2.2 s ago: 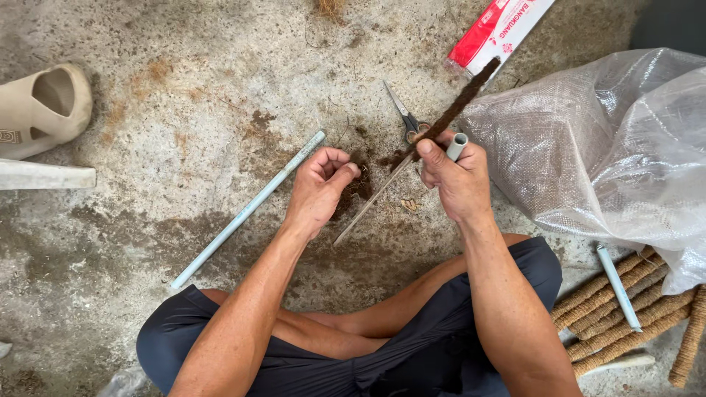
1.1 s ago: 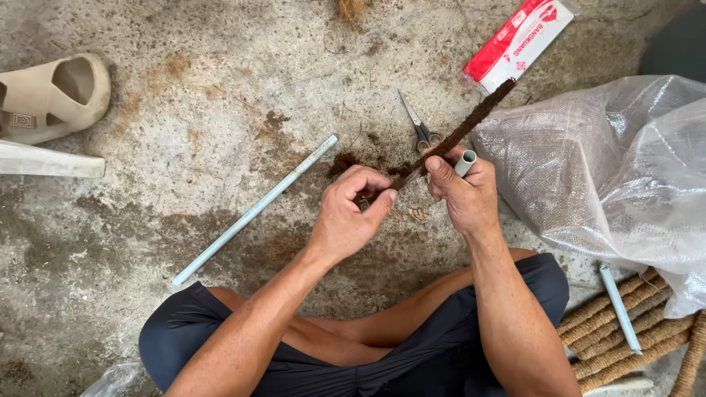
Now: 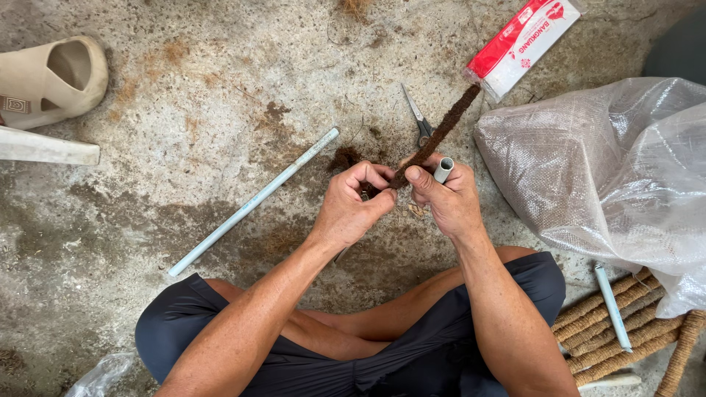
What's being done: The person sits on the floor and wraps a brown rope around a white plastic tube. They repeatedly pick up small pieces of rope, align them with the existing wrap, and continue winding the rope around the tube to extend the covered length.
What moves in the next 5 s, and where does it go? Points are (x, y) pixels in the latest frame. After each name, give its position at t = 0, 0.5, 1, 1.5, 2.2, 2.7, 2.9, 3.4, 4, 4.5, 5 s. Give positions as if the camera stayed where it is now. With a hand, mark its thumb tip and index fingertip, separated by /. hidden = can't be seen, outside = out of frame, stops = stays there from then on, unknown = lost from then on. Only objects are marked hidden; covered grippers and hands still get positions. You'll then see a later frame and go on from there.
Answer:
stick wrapped in brown fiber: (405, 173) (403, 176) (405, 174) (404, 175) (403, 176) (398, 170) (399, 171) (397, 172) (376, 162) (373, 165) (372, 202)
short pale gray plastic tube: (442, 171) (441, 172) (438, 176) (440, 173) (439, 172) (438, 173) (437, 175) (436, 177) (401, 207) (387, 217) (399, 224)
left hand: (393, 198)/(383, 196) (391, 192)/(382, 190) (395, 192)/(388, 190) (387, 179)/(401, 174) (391, 185)/(397, 178) (387, 178)/(388, 164) (387, 179)/(389, 173) (391, 187)/(394, 177) (372, 173)/(373, 169) (371, 176)/(372, 167) (370, 211)/(376, 211)
right hand: (415, 171)/(430, 186) (414, 172)/(419, 183) (402, 182)/(405, 169) (408, 178)/(406, 169) (414, 178)/(403, 163) (412, 182)/(424, 181) (407, 182)/(426, 184) (402, 183)/(424, 190) (385, 208)/(398, 207) (391, 217)/(390, 209) (393, 205)/(396, 211)

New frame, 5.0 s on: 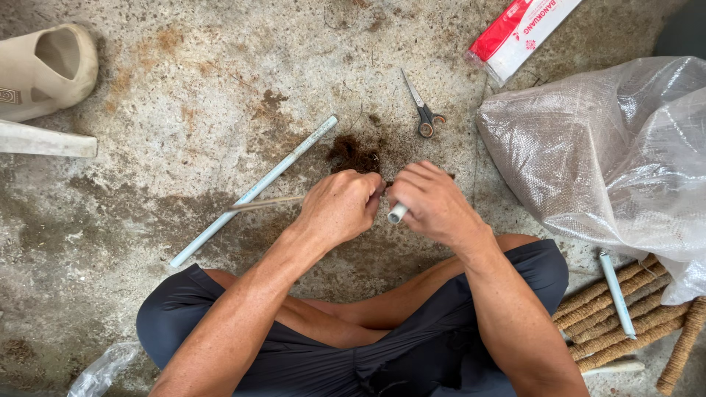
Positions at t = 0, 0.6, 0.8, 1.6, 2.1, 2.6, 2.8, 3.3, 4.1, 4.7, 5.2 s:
stick wrapped in brown fiber: (370, 191) (360, 220) (362, 221) (372, 169) (357, 164) (352, 205) (355, 214) (373, 170) (344, 178) (354, 223) (375, 183)
short pale gray plastic tube: (397, 213) (420, 195) (425, 191) (407, 196) (383, 221) (402, 196) (411, 185) (413, 171) (382, 230) (417, 189) (416, 177)
left hand: (368, 200)/(374, 200) (368, 233)/(373, 231) (375, 233)/(375, 232) (372, 177)/(373, 169) (358, 176)/(360, 174) (358, 219)/(363, 217) (363, 226)/(367, 225) (371, 178)/(371, 172) (343, 184)/(350, 185) (364, 231)/(368, 222) (371, 192)/(368, 190)
right hand: (390, 193)/(393, 200) (391, 219)/(420, 208) (395, 217)/(422, 206) (377, 193)/(391, 201) (377, 216)/(381, 215) (380, 204)/(400, 204) (383, 209)/(410, 203) (386, 180)/(386, 187) (371, 218)/(384, 221) (384, 201)/(410, 200) (389, 186)/(397, 196)

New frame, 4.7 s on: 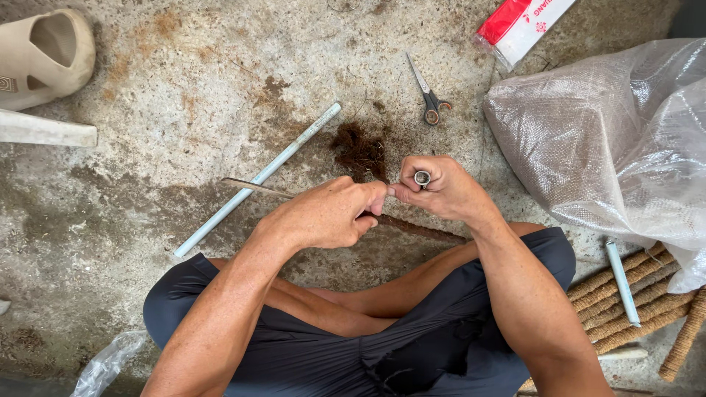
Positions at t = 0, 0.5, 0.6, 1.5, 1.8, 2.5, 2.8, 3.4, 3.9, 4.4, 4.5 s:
stick wrapped in brown fiber: (359, 214) (379, 173) (374, 161) (358, 192) (354, 206) (387, 155) (383, 155) (392, 158) (422, 134) (469, 110) (480, 105)
short pale gray plastic tube: (422, 179) (422, 167) (419, 163) (394, 210) (403, 196) (423, 155) (417, 158) (431, 156) (457, 142) (501, 128) (510, 124)
left hand: (368, 221)/(372, 213) (376, 182)/(372, 180) (371, 168)/(368, 164) (359, 202)/(362, 202) (358, 221)/(360, 217) (377, 161)/(371, 161) (377, 157)/(376, 152) (368, 147)/(371, 150) (366, 142)/(378, 143) (338, 155)/(347, 143) (333, 153)/(339, 143)
right hand: (389, 192)/(416, 190) (394, 176)/(402, 187) (393, 171)/(404, 182) (384, 202)/(387, 203) (376, 211)/(400, 206) (401, 167)/(382, 147) (395, 167)/(377, 145) (405, 159)/(390, 154) (427, 142)/(414, 134) (470, 117)/(461, 106) (479, 112)/(471, 102)

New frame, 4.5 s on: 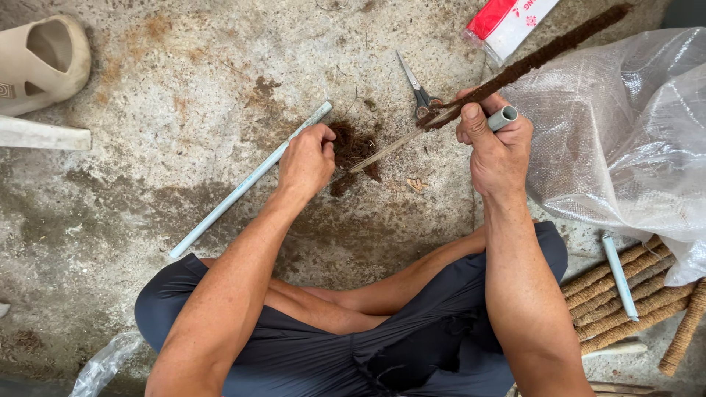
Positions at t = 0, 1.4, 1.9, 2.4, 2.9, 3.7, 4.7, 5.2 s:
stick wrapped in brown fiber: (470, 99) (509, 91) (483, 96) (430, 128) (397, 134) (397, 131) (409, 125) (421, 121)
short pale gray plastic tube: (501, 118) (544, 111) (518, 112) (460, 141) (420, 157) (423, 151) (434, 144) (450, 132)
tuft of brown fiber: (338, 132) (346, 146) (351, 117) (360, 133) (365, 136) (370, 140) (348, 127) (374, 151)
left hand: (327, 151)/(333, 141) (359, 159)/(361, 154) (345, 117)/(339, 92) (355, 133)/(352, 105) (358, 136)/(354, 110) (363, 141)/(359, 113) (341, 126)/(335, 103) (367, 151)/(367, 132)
right hand: (469, 107)/(461, 96) (522, 93)/(509, 87) (488, 100)/(476, 92) (421, 143)/(416, 133) (384, 164)/(379, 151) (387, 155)/(383, 139) (399, 141)/(392, 133) (415, 132)/(406, 123)

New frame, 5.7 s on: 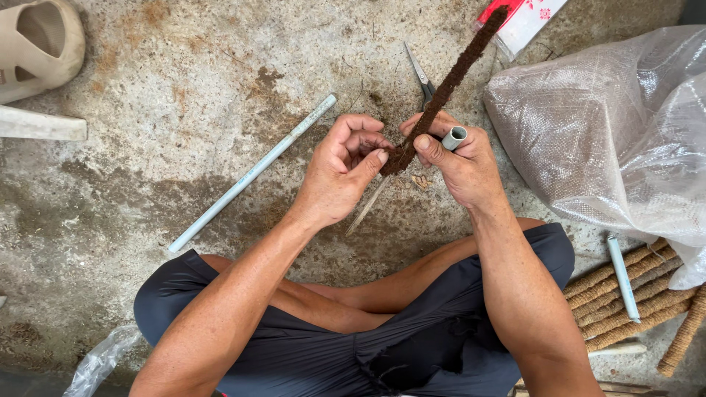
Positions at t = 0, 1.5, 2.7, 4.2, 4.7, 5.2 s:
stick wrapped in brown fiber: (422, 125) (415, 129) (408, 132) (402, 132) (399, 133) (385, 144)
short pale gray plastic tube: (453, 139) (447, 138) (439, 142) (430, 154) (425, 156) (415, 166)
tuft of brown fiber: (392, 160) (395, 156) (395, 158) (355, 122) (352, 139) (353, 153)
left hand: (384, 154)/(381, 126) (391, 165)/(389, 147) (392, 162)/(385, 158) (344, 125)/(345, 113) (341, 134)/(349, 127) (341, 151)/(350, 146)
right hand: (419, 141)/(406, 132) (414, 139)/(403, 132) (405, 142)/(397, 135) (393, 159)/(390, 150) (391, 162)/(383, 150) (380, 174)/(370, 165)

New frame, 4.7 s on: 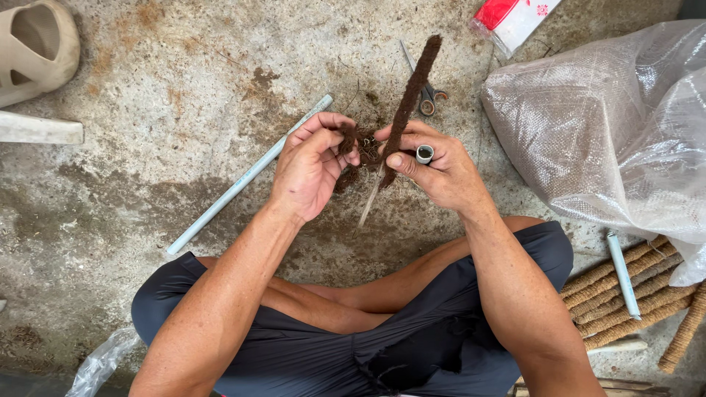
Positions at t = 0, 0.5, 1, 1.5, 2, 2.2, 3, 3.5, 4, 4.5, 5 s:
stick wrapped in brown fiber: (397, 131) (383, 142) (395, 131) (407, 126) (418, 124) (418, 125) (412, 123) (414, 128) (419, 123) stops
short pale gray plastic tube: (424, 154) (413, 164) (425, 151) (436, 147) (448, 143) (448, 143) (442, 144) (444, 146) (451, 139) stops
tuft of brown fiber: (347, 138) (348, 153) (289, 112) (322, 122) (337, 136) (340, 139) hidden hidden hidden hidden hidden
small tuft of brown fiber: (345, 180) (345, 180) (345, 180) (345, 180) (345, 180) (345, 180) (338, 161) (360, 137) (360, 142) (350, 147) (344, 155)
left hand: (339, 133)/(347, 126) (339, 150)/(347, 145) (283, 113)/(283, 103) (320, 120)/(326, 111) (325, 161)/(336, 148) (311, 189)/(323, 178) (335, 172)/(337, 165) (359, 141)/(367, 142) (358, 145)/(368, 122) (357, 154)/(352, 137) (358, 153)/(361, 141)
right hand: (389, 161)/(381, 148) (378, 173)/(368, 163) (387, 158)/(381, 150) (399, 153)/(393, 141) (409, 146)/(404, 135) (409, 145)/(404, 133) (406, 152)/(398, 141) (408, 155)/(397, 147) (415, 143)/(404, 134) (422, 137)/(412, 128) (417, 139)/(408, 133)

